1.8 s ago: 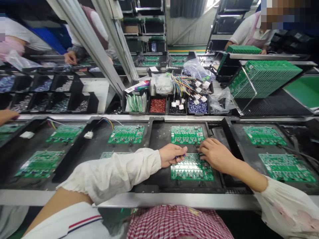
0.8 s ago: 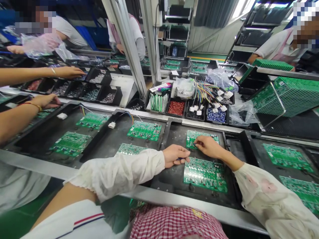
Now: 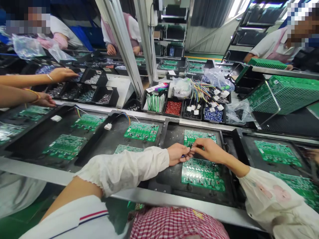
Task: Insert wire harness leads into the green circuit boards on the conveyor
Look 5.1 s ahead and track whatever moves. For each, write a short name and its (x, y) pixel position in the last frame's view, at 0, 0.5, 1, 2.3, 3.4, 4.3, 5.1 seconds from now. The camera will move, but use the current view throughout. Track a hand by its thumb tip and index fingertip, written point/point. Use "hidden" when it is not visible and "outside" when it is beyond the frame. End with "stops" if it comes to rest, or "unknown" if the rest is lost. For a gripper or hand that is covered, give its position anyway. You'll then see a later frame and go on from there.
multicolored wire harness with white connector: hidden hidden hidden hidden hidden (203, 93) (194, 135)
handful of small blue components: (186, 155) (188, 157) (189, 159) (181, 176) (191, 182) hidden hidden
left hand: (192, 149)/(192, 154) (198, 153)/(193, 157) (196, 152)/(198, 156) (187, 172)/(188, 173) (205, 183)/(198, 183) (210, 101)/(210, 103) (201, 139)/(198, 134)
right hand: (195, 148)/(195, 150) (204, 146)/(200, 147) (205, 148)/(206, 149) (195, 178)/(195, 180) (206, 181)/(207, 183) (216, 180)/(219, 186) (218, 165)/(221, 172)

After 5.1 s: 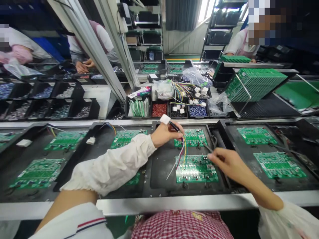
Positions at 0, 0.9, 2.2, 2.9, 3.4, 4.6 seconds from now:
multicolored wire harness with white connector: (179, 133) (162, 127) (163, 123) stops
left hand: (186, 136)/(183, 131) (162, 124)/(158, 124) (165, 122)/(162, 121) unknown
right hand: (206, 157)/(210, 163) (174, 131)/(176, 132) (174, 131)/(176, 132) (174, 132)/(176, 134) (179, 139)/(182, 142) (173, 133)/(175, 135)

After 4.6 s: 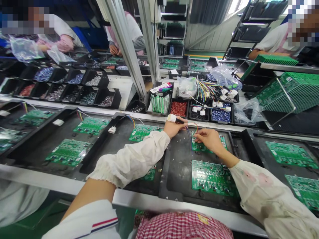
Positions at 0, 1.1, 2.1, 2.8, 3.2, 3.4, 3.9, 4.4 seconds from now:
black tray with two green circuit boards: (297, 171) (297, 171) (297, 171) (297, 171) (297, 171) (297, 171) (297, 171) (290, 173)
right hand: (193, 136)/(195, 138) (193, 136)/(196, 139) (193, 132)/(193, 132) (193, 132)/(193, 134) (193, 132)/(194, 134) (193, 132)/(194, 135) (277, 181)/(281, 182) (258, 188)/(271, 202)

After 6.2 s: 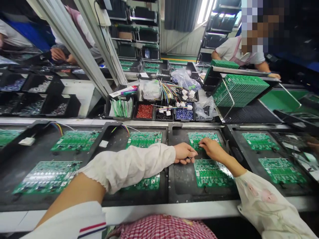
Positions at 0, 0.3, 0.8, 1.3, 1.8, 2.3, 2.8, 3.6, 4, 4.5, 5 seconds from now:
handful of small blue components: (189, 158) (191, 155) (190, 155) (189, 156) (194, 155) (194, 151) (194, 157) (196, 158) (192, 174) (197, 177) (198, 178)
left hand: (198, 154)/(197, 156) (200, 155)/(198, 154) (200, 150)/(198, 155) (199, 149)/(198, 154) (196, 154)/(200, 155) (205, 156)/(201, 155) (199, 150)/(203, 154) (204, 155)/(203, 158) (198, 168)/(202, 172) (210, 180)/(207, 179) (211, 182)/(205, 181)
right hand: (201, 143)/(200, 144) (200, 144)/(199, 145) (200, 145)/(198, 146) (198, 145)/(197, 145) (204, 144)/(204, 146) (207, 145)/(206, 146) (210, 143)/(211, 146) (215, 147)/(211, 146) (210, 177)/(208, 178) (212, 180)/(207, 182) (213, 180)/(206, 182)

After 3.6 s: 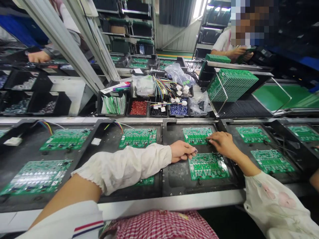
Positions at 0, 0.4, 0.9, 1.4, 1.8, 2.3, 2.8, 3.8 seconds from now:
handful of small blue components: (189, 153) (186, 169) (190, 171) (191, 173) (194, 175) (198, 175) (202, 177) hidden
left hand: (198, 150)/(196, 153) (191, 163)/(196, 166) (202, 173)/(200, 173) (204, 175)/(198, 175) (203, 174)/(202, 179) (211, 175)/(203, 176) (209, 173)/(207, 181) (198, 158)/(199, 161)
right hand: (208, 142)/(205, 141) (203, 171)/(202, 172) (205, 174)/(200, 176) (206, 174)/(199, 176) (207, 174)/(206, 174) (213, 173)/(211, 174) (211, 177)/(210, 174) (221, 174)/(220, 175)

